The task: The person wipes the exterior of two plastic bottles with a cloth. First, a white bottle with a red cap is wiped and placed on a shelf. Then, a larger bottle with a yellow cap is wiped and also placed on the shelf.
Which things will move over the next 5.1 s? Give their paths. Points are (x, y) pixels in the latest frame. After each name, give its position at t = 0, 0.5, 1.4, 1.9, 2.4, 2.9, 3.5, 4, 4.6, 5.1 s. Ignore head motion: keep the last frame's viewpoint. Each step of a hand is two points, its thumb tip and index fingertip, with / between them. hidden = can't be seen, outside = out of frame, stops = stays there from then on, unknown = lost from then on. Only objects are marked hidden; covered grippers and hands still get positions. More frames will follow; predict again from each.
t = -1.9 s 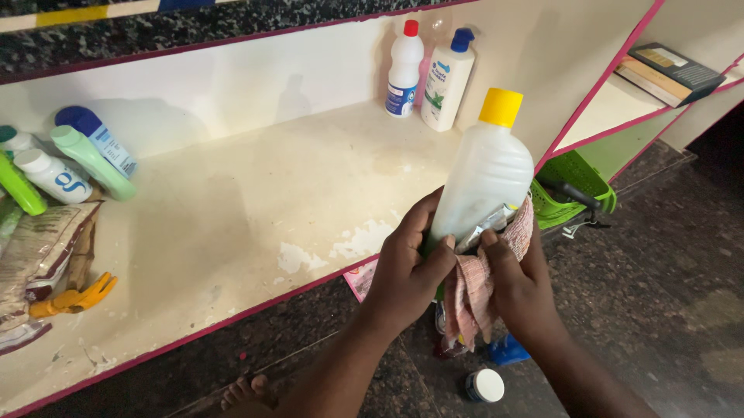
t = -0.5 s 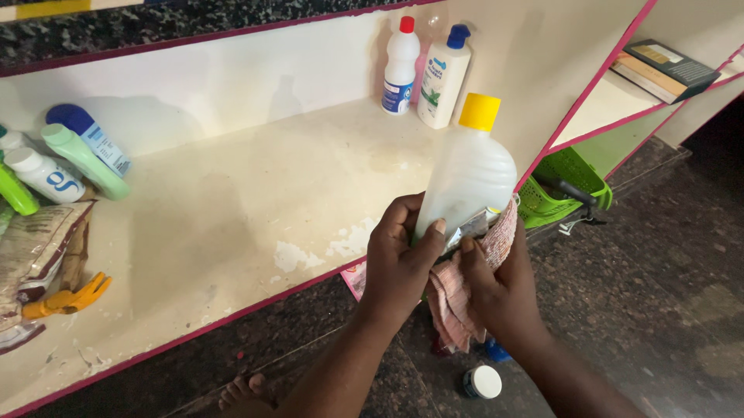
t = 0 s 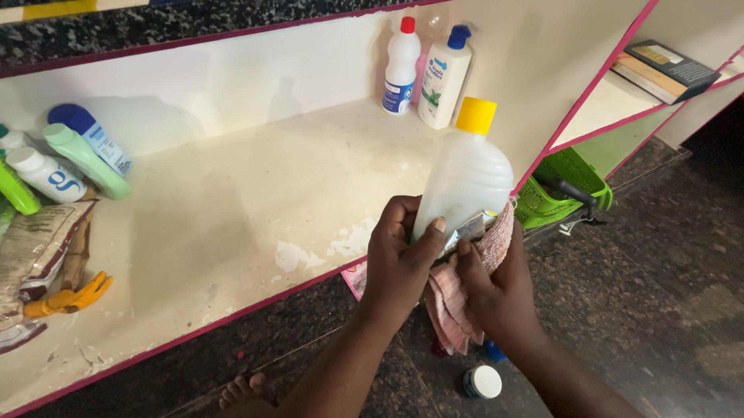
large translucent bottle with yellow cap: (459, 200) (452, 202) (445, 210) (460, 201) (466, 197) (464, 200) (453, 204) (455, 205) (468, 201) (480, 194)
pink cloth: (458, 290) (453, 291) (445, 295) (465, 283) (471, 281) (461, 288) (450, 292) (462, 287) (480, 282) (489, 275)
left hand: (441, 223)/(435, 209) (438, 219)/(428, 212) (432, 219)/(422, 220) (443, 231)/(440, 200) (444, 234)/(447, 193) (442, 226)/(438, 207) (437, 217)/(426, 218) (432, 232)/(431, 212) (440, 257)/(447, 198) (457, 262)/(457, 189)
right hand: (464, 246)/(480, 205) (460, 250)/(480, 207) (452, 254)/(469, 212) (475, 236)/(486, 199) (482, 232)/(489, 196) (470, 241)/(482, 204) (459, 251)/(476, 209) (471, 240)/(475, 209) (488, 232)/(480, 213) (500, 229)/(495, 205)

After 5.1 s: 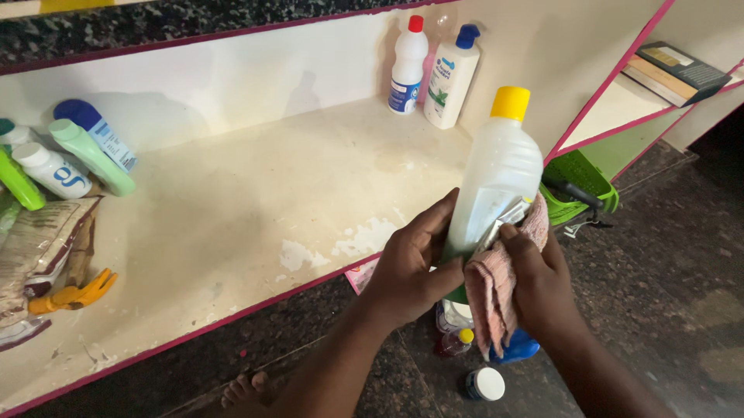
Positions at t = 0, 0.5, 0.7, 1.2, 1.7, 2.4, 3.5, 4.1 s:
pink cloth: (498, 276) (492, 279) (492, 280) (489, 283) (488, 287) (495, 283) (488, 283) (482, 284)
left hand: (468, 263)/(468, 190) (454, 261)/(467, 192) (456, 258)/(471, 192) (459, 253)/(466, 197) (463, 252)/(471, 200) (453, 243)/(467, 193) (460, 247)/(466, 191) (461, 240)/(462, 197)
right hand: (510, 230)/(504, 206) (512, 236)/(527, 193) (512, 240)/(529, 195) (501, 246)/(531, 198) (493, 247)/(512, 207) (501, 244)/(518, 203) (497, 244)/(516, 200) (487, 250)/(513, 199)

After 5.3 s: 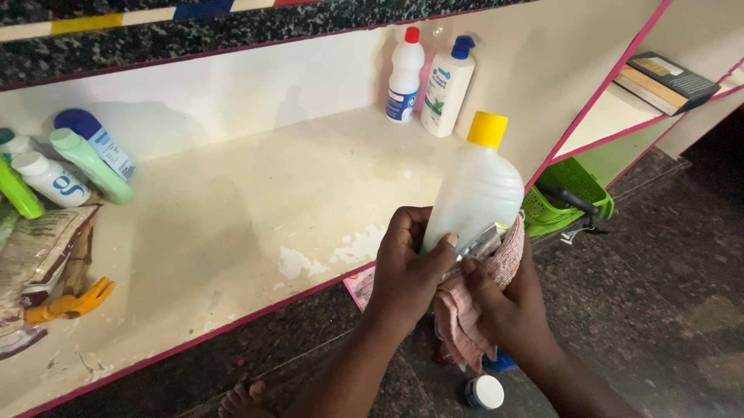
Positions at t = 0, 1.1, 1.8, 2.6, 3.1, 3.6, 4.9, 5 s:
large translucent bottle with yellow cap: (470, 214) (462, 218) (460, 221) (458, 222) (471, 217) (472, 217) (454, 224) (454, 227)
pink cloth: (467, 300) (461, 305) (459, 309) (457, 310) (470, 301) (468, 302) (455, 312) (454, 315)
left hand: (452, 239)/(441, 217) (448, 234)/(433, 222) (450, 231)/(433, 228) (451, 229)/(432, 230) (451, 243)/(441, 219) (455, 242)/(443, 223) (453, 232)/(431, 229) (452, 232)/(432, 229)
right hand: (471, 266)/(492, 217) (463, 272)/(486, 220) (462, 276)/(487, 221) (461, 279)/(484, 224) (474, 264)/(495, 217) (474, 270)/(497, 220) (457, 279)/(481, 229) (456, 278)/(482, 226)

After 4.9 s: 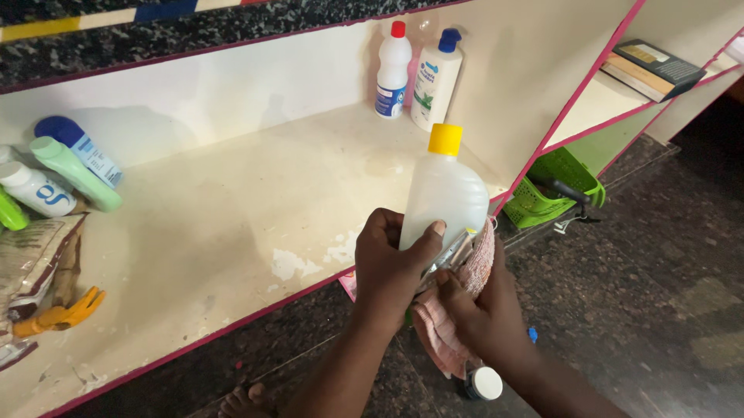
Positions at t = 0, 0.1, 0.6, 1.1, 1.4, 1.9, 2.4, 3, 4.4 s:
large translucent bottle with yellow cap: (441, 221) (440, 223) (448, 219) (446, 221) (440, 224) (454, 221) (456, 222) (458, 222) (466, 219)
pink cloth: (444, 309) (444, 311) (454, 304) (446, 309) (441, 312) (462, 307) (463, 303) stops
left hand: (439, 228)/(418, 226) (438, 228)/(419, 226) (437, 239)/(424, 222) (442, 239)/(422, 224) (443, 235)/(421, 224) (449, 239)/(432, 222) (455, 248)/(434, 222) (458, 243)/(434, 221) (452, 250)/(438, 221)
right hand: (445, 275)/(468, 224) (445, 274)/(469, 222) (455, 260)/(471, 215) (451, 271)/(474, 224) (447, 277)/(468, 228) (464, 263)/(486, 212) (469, 254)/(487, 211) (482, 247)/(486, 212) (487, 239)/(482, 217)

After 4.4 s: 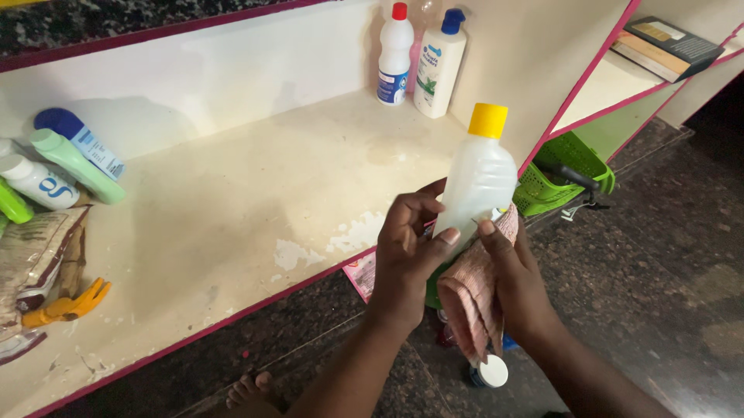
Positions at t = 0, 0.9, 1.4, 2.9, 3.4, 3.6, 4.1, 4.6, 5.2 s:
large translucent bottle with yellow cap: (471, 204) (471, 208) (482, 205) (486, 232) (439, 175) (468, 228) (478, 224) (409, 158) (477, 214)
pink cloth: (474, 288) (473, 289) (482, 282) (515, 210) (461, 203) (491, 205) (515, 210) (435, 217) (508, 216)
left hand: (456, 235)/(442, 206) (423, 207)/(448, 206) (443, 227)/(443, 224) (488, 255)/(471, 210) (436, 225)/(429, 176) (465, 251)/(463, 198) (475, 241)/(461, 193) (401, 175)/(394, 149) (471, 238)/(471, 184)
right hand: (493, 224)/(487, 202) (457, 240)/(487, 204) (468, 240)/(481, 216) (515, 193)/(524, 151) (440, 224)/(451, 166) (485, 204)/(518, 149) (540, 168)/(518, 158) (420, 242)/(413, 200) (496, 210)/(549, 153)

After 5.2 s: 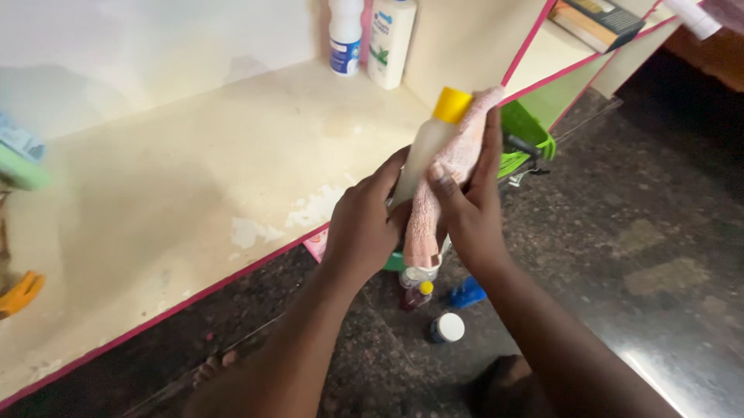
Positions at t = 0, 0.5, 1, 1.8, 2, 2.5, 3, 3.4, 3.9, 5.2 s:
large translucent bottle with yellow cap: (418, 176) (406, 182) (399, 180) (395, 177) (396, 178) (397, 175) (399, 185) (387, 177) (384, 183) (403, 168)
pink cloth: (448, 176) (438, 179) (426, 190) (416, 222) (417, 225) (425, 225) (438, 205) (421, 226) (409, 233) (412, 220)
left hand: (413, 202)/(411, 146) (400, 188)/(393, 148) (395, 193)/(381, 157) (397, 187)/(383, 159) (399, 189)/(386, 158) (396, 202)/(387, 149) (404, 207)/(391, 154) (394, 194)/(372, 154) (388, 196)/(366, 159) (399, 196)/(387, 158)
right hand: (435, 171)/(485, 111) (423, 175)/(448, 119) (404, 195)/(450, 145) (413, 182)/(416, 181) (413, 185)/(416, 185) (409, 204)/(414, 196) (412, 223)/(417, 204) (419, 204)/(424, 175) (404, 200)/(415, 182) (431, 206)/(444, 156)

